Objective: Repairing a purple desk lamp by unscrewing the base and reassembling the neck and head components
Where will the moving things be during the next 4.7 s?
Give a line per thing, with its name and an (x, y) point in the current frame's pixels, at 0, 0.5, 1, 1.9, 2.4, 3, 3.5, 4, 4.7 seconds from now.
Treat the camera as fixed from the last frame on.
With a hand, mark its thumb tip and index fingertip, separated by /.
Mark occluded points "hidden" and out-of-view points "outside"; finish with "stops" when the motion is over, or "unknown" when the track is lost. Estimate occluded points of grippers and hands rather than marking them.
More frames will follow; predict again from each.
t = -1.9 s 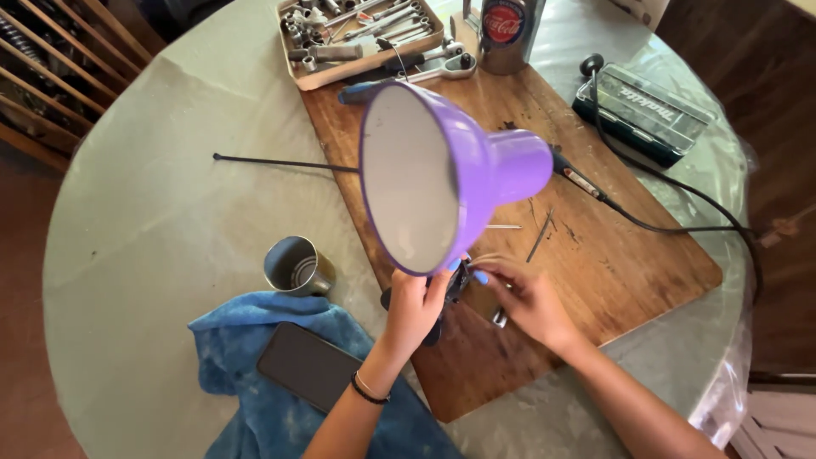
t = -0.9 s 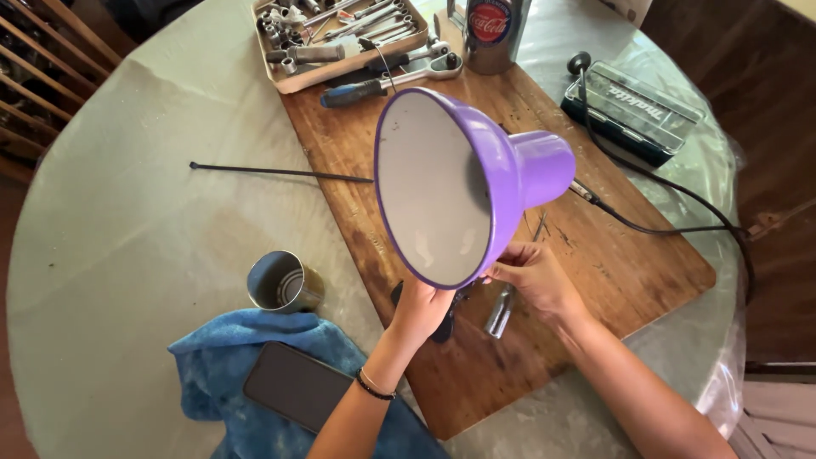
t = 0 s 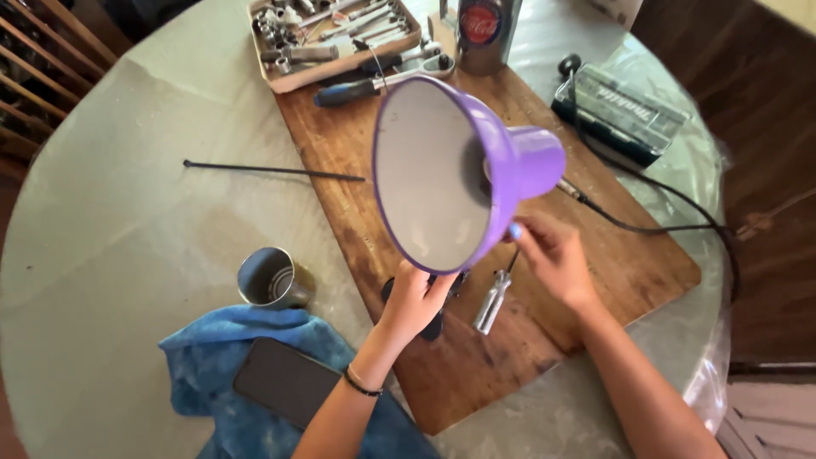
purple desk lamp: (469, 185) (538, 220) (586, 252) (562, 246) (496, 181) (490, 184) (502, 211) (485, 185) (466, 176)
yellow-handled screwdriver: (489, 233) (489, 233) (489, 233) (384, 238) (396, 209) (378, 207) stops
left hand: (455, 264)/(457, 246) (473, 266)/(477, 242) (490, 289)/(484, 266) (474, 292)/(474, 263) (464, 263)/(466, 238) (459, 272)/(464, 246) (461, 275)/(467, 252) (461, 275)/(462, 245) (480, 279)/(468, 252)
right hand: (511, 228)/(503, 227) (552, 269)/(543, 260) (553, 260)/(532, 258) (396, 244)/(404, 257) (435, 204)/(428, 198) (515, 227)/(497, 209) (508, 266)/(490, 228) (519, 285)/(488, 198) (551, 150)/(510, 142)

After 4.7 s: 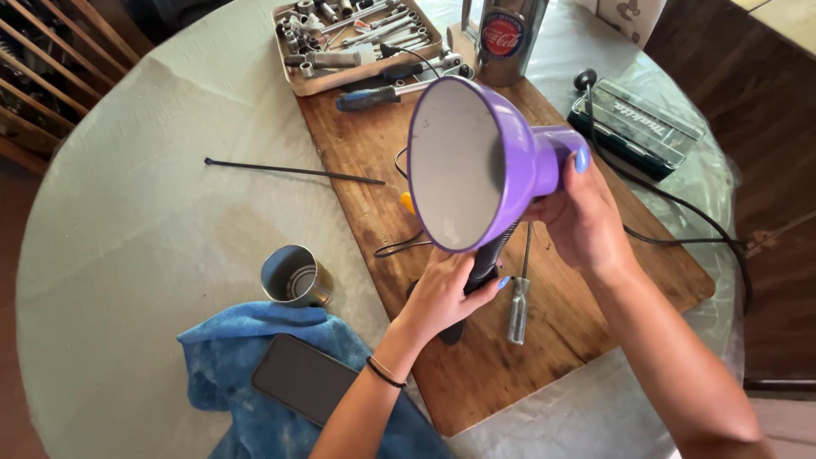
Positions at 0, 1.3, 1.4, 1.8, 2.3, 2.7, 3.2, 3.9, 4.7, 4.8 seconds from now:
purple desk lamp: (495, 182) (480, 186) (475, 185) (488, 197) (498, 179) (500, 178) (495, 172) (518, 141) (506, 135) (503, 132)
steel Coca-Cola mug: (507, 36) (507, 36) (507, 36) (502, 17) outside (375, 109) (390, 181) (462, 179) stops
left hand: (503, 283)/(491, 256) (499, 279)/(490, 256) (496, 282)/(488, 256) (499, 312)/(487, 250) (491, 291)/(478, 246) (492, 292)/(482, 249) (493, 280)/(485, 245) (525, 273)/(509, 223) (527, 271)/(508, 236) (527, 272)/(509, 237)
right hand: (584, 159)/(541, 150) (483, 113)/(474, 114) (488, 96)/(477, 101) (510, 24)/outside outside (464, 85)/(466, 80) (473, 137)/(468, 139) (531, 159)/(527, 166) (522, 101)/(502, 74) (515, 91)/(503, 73)

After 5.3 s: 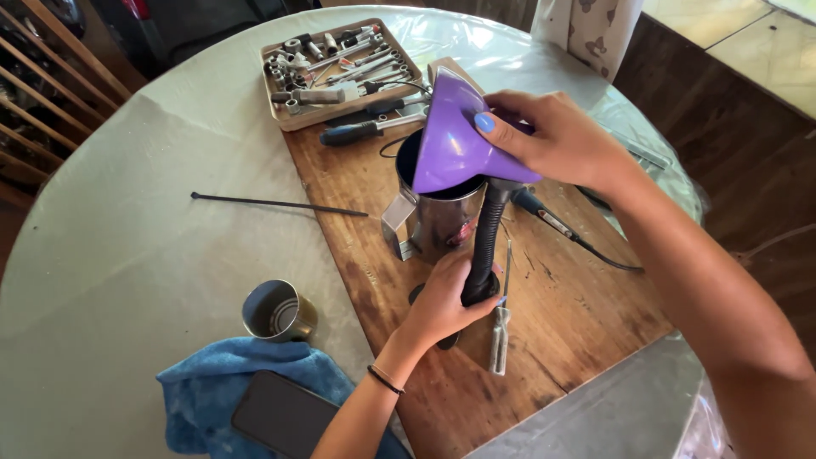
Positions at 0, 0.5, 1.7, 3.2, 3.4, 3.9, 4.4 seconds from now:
left hand: (505, 301)/(492, 266) (492, 312)/(480, 251) (487, 308)/(480, 263) (479, 302)/(472, 257) (482, 305)/(469, 258) (472, 326)/(470, 260) (458, 316)/(466, 257)
right hand: (476, 122)/(474, 113) (508, 145)/(495, 110) (499, 288)/(493, 281) (488, 279)/(479, 270) stops

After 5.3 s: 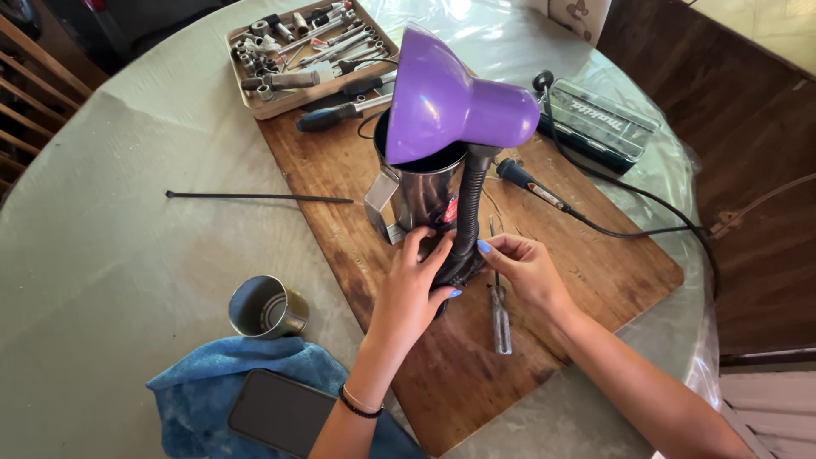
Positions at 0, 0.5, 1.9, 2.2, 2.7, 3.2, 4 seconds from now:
right hand: (475, 247)/(472, 247) (483, 269)/(478, 255) (470, 261)/(471, 247) (480, 257)/(479, 246) (485, 261)/(478, 252) (499, 192)/(494, 177) (499, 316)/(523, 322)

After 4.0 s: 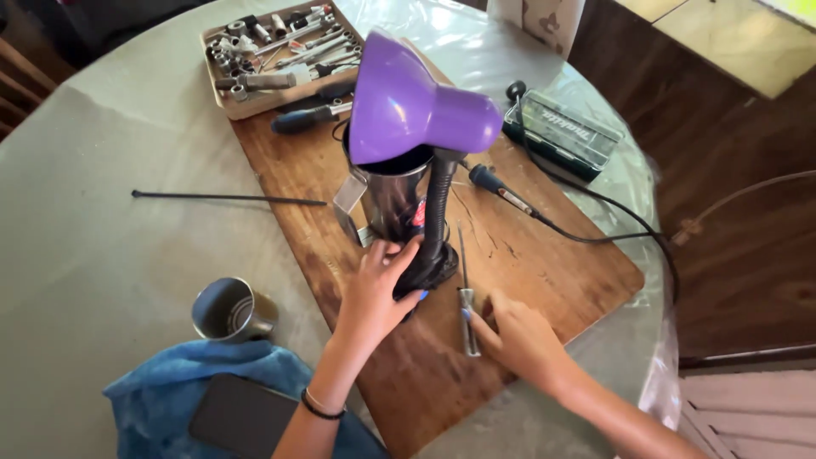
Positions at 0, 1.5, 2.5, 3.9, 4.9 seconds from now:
clear-handled screwdriver: (468, 310) (531, 335) (536, 340) (524, 280) (496, 212)
right hand: (468, 316)/(492, 322) (525, 356)/(523, 324) (527, 354)/(523, 324) (545, 290)/(525, 265) (521, 217)/(495, 210)

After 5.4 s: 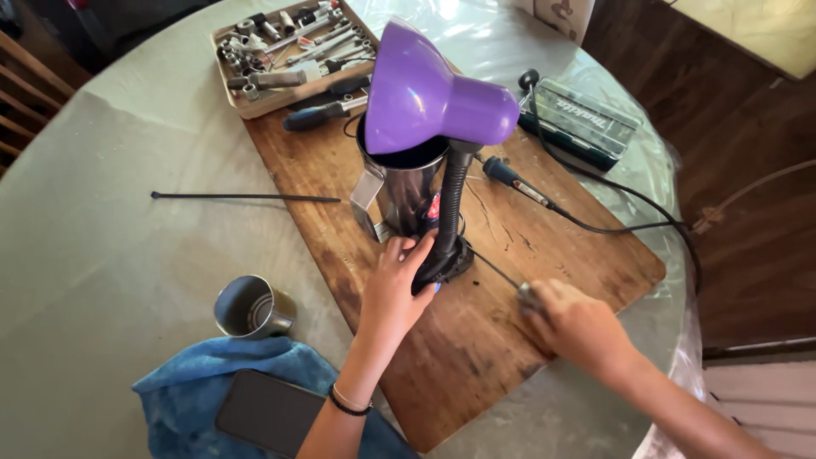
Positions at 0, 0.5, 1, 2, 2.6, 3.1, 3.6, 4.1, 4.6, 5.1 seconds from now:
purple desk lamp: (437, 115) (438, 112) (441, 112) (443, 117) (441, 119) (443, 121) (457, 128) (460, 128) (442, 117) (441, 112)
clear-handled screwdriver: (527, 295) (560, 306) stops
right hand: (530, 309)/(534, 286) (464, 257)/(462, 246) (471, 250)/(464, 248) (446, 242)/(445, 234) (448, 239)/(445, 230) (499, 248)/(489, 237) (478, 254)/(482, 210) (474, 256)/(462, 247) (457, 271)/(447, 259) (466, 248)/(452, 255)

